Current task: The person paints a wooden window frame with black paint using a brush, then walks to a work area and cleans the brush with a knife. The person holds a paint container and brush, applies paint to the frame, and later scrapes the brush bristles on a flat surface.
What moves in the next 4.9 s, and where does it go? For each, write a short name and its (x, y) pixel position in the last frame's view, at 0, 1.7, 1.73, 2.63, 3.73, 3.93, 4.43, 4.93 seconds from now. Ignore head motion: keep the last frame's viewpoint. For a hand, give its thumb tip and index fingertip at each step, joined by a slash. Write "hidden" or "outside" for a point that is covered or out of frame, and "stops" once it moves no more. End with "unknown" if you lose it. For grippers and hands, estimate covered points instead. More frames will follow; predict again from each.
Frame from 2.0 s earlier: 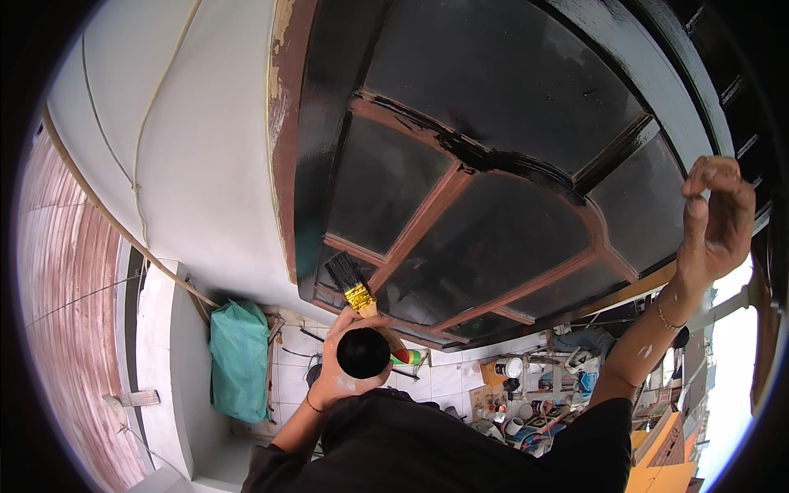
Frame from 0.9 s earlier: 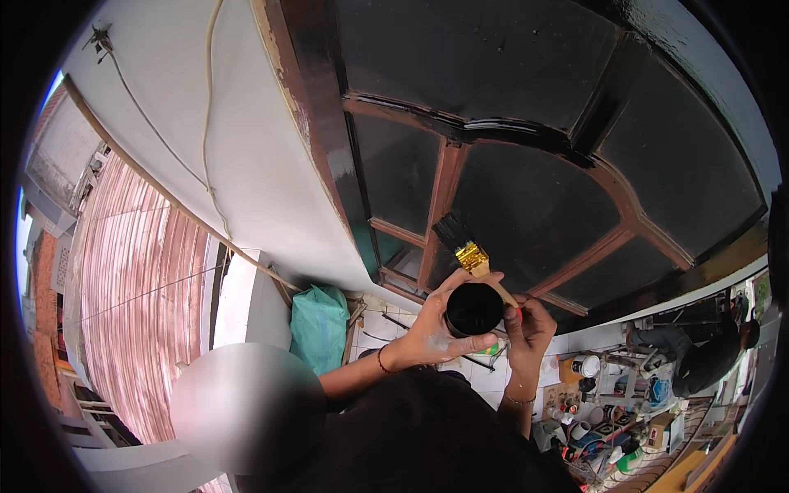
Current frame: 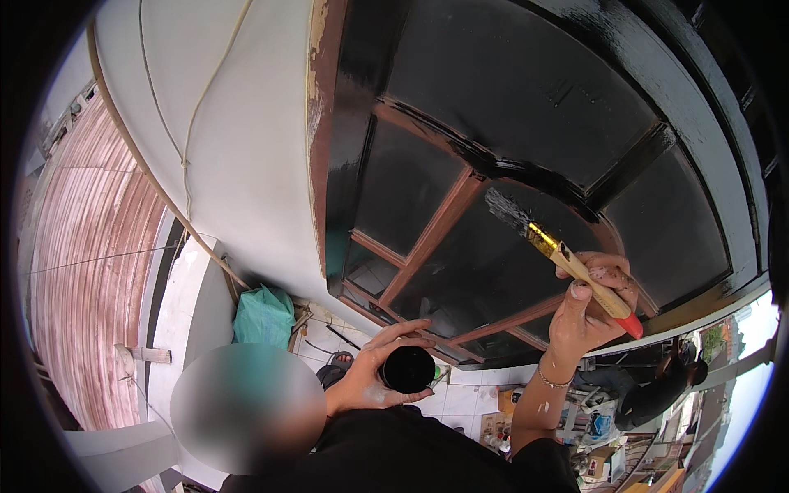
paintbrush with gold ferrule and wooden handle: (542, 240) (505, 383) (503, 393) (465, 463) outside outside outside (425, 483)
small cup of black paint: (408, 370) (424, 366) (433, 370) (487, 423) (461, 447) (468, 439) (471, 445) (466, 425)
left hand: (428, 395)/(432, 348) (432, 403)/(446, 360) (434, 407)/(452, 363) (480, 441)/(497, 424) (454, 460)/(470, 452) (462, 451)/(476, 444) (467, 455)/(479, 448) (463, 433)/(468, 427)
right hand: (568, 286)/(590, 272) (488, 395)/(502, 384) (481, 401)/(496, 390) (448, 465)/(448, 462) (378, 488)/(373, 486) (391, 488)/(384, 490) outside (417, 482)/(421, 485)

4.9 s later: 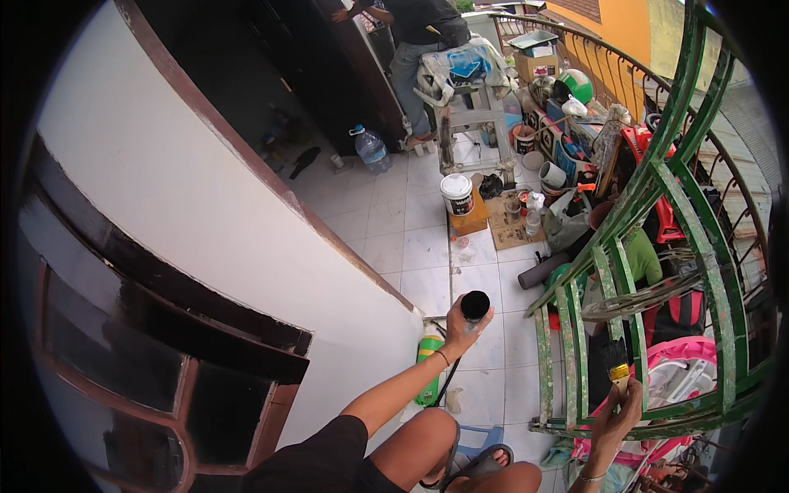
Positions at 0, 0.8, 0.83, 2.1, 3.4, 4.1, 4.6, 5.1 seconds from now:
paintbrush with gold ferrule and wooden handle: (619, 372) (609, 379) (607, 380) (473, 225) (563, 209) (524, 217) (526, 227) (519, 227)
small cup of black paint: (475, 307) (464, 304) (463, 310) hidden (467, 213) (469, 175) (483, 193) (480, 196)
left hand: (493, 310)/(479, 301) (473, 284)/(461, 278) (470, 288)/(458, 282) (478, 329)/(469, 321) (468, 254)/(452, 258) (479, 212)/(466, 211) (488, 220)/(478, 218) (481, 220)/(470, 221)
right hand: (616, 392)/(625, 382) (609, 393)/(617, 384) (609, 393)/(616, 384) (487, 238)/(493, 227) (558, 216)/(563, 218) (514, 218)/(516, 226) (514, 227)/(516, 232) (512, 225)/(515, 229)

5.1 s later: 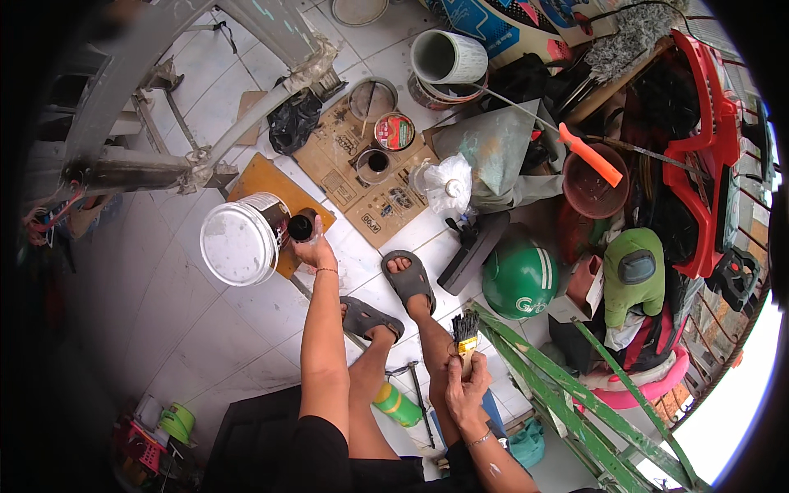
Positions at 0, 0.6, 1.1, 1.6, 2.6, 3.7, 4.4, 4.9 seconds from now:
paintbrush with gold ferrule and wooden handle: (466, 346) (523, 350) (590, 332) (550, 297) (123, 400) (61, 306) (199, 456) outside
left hand: (318, 216)/(297, 225) (351, 482)/(363, 477) outside/(340, 491) (310, 467)/(316, 452) (277, 458)/(290, 449) (131, 425)/(140, 421) (90, 370)/(96, 365) (117, 392)/(123, 379)
right hand: (453, 357)/(459, 355) (514, 375)/(517, 372) (578, 360)/(581, 351) (539, 327)/(548, 326) (136, 430)/(141, 415) (67, 328)/(76, 325) (189, 454)/(194, 450) outside/(278, 488)

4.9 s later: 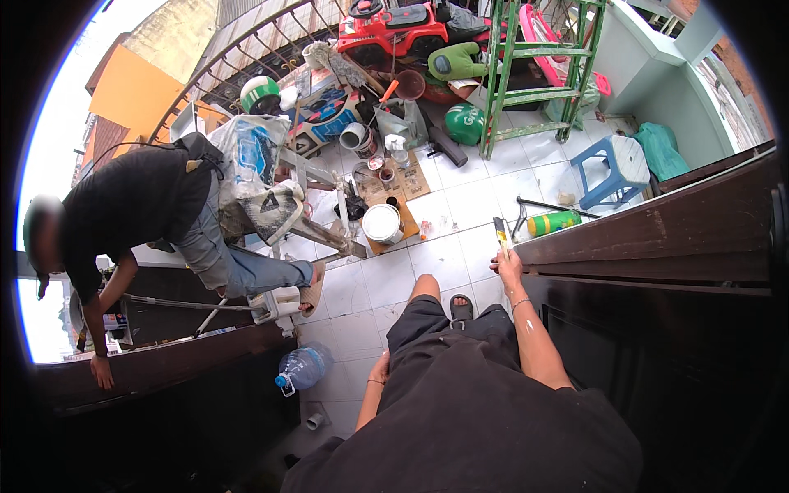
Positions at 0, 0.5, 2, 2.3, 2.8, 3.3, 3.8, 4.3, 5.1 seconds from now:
paintbrush with gold ferrule and wooden handle: (502, 237) (468, 160) (401, 193) (430, 236) (433, 304) (488, 358) (469, 427) (387, 438) (367, 397)
left hand: (389, 347)/(391, 347) (437, 189)/(445, 202) (410, 193)/(414, 192) (441, 230)/(443, 228) (438, 297)/(442, 296) (484, 350)/(485, 352) (464, 419)/(465, 421) (395, 435)/(392, 436) (374, 404)/(370, 403)
right hand: (498, 248)/(496, 254) (470, 171)/(468, 187) (482, 129)/(487, 133) (433, 104)/(436, 108) (423, 152)/(428, 152) (348, 270)/(349, 266) (374, 302)/(378, 297) (406, 300)/(410, 296) (507, 348)/(508, 347)

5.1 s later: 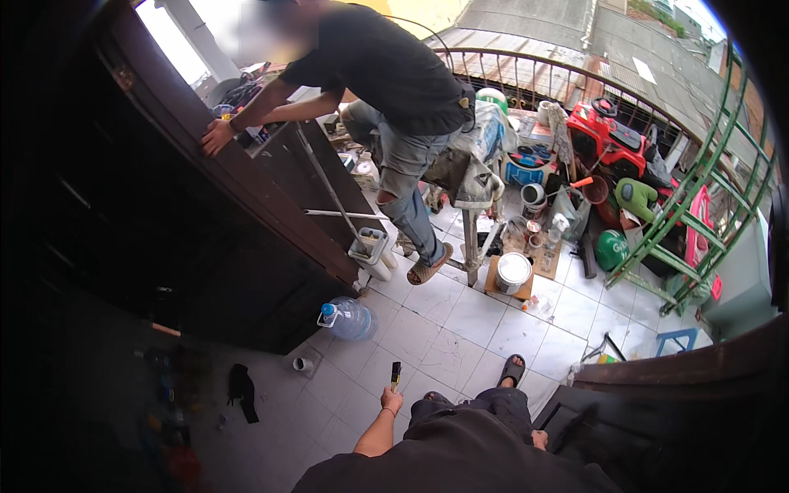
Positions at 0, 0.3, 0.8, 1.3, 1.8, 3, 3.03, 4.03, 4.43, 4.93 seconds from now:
paintbrush with gold ferrule and wooden handle: (394, 381) (429, 357) (442, 334) (512, 298) (571, 261) (566, 254) (566, 252) (580, 204) (588, 206) (590, 208)
left hand: (395, 391)/(391, 387) (432, 366)/(427, 365) (446, 345)/(447, 344) (508, 309)/(512, 310) (562, 271)/(566, 274) (561, 258)/(559, 270) (562, 257)/(560, 268) (581, 209)/(583, 217) (590, 206)/(593, 213) (593, 208)/(596, 214)
right hand: (534, 430)/(532, 431) (576, 379)/(575, 379) (580, 355)/(578, 357) (570, 356)/(569, 357) (581, 382)/(577, 386) (583, 379)/(579, 382) (584, 378)/(579, 381) (636, 151)/(635, 153) (624, 126)/(628, 124) (624, 116)/(627, 116)

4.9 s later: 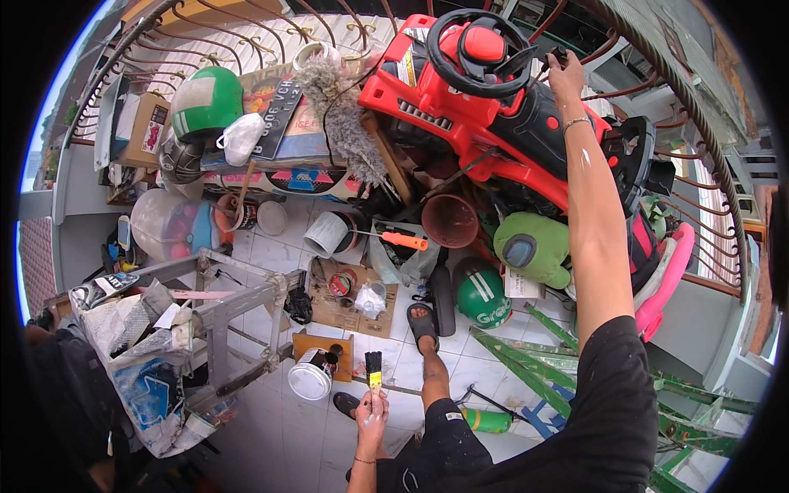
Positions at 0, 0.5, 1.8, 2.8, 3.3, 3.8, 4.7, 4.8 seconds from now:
paintbrush with gold ferrule and wooden handle: (375, 380) (379, 348) (319, 393) (336, 355) (362, 335) (364, 345) (357, 333) (357, 333)
knife with black handle: (542, 58) (508, 218) (333, 382) (344, 339) (375, 315) (377, 323) (354, 329) (354, 329)
left hand: (376, 393)/(384, 396) (382, 368)/(393, 368) (329, 408)/(331, 401) (347, 365)/(342, 364) (372, 340)/(369, 340) (372, 340)/(369, 336) (360, 325)/(355, 322) (360, 325)/(355, 322)
right hand: (547, 55)/(555, 53) (541, 240)/(549, 224) (343, 392)/(338, 388) (343, 353)/(347, 348) (378, 324)/(377, 320) (381, 330)/(382, 325) (358, 325)/(353, 324) (358, 325)/(353, 324)

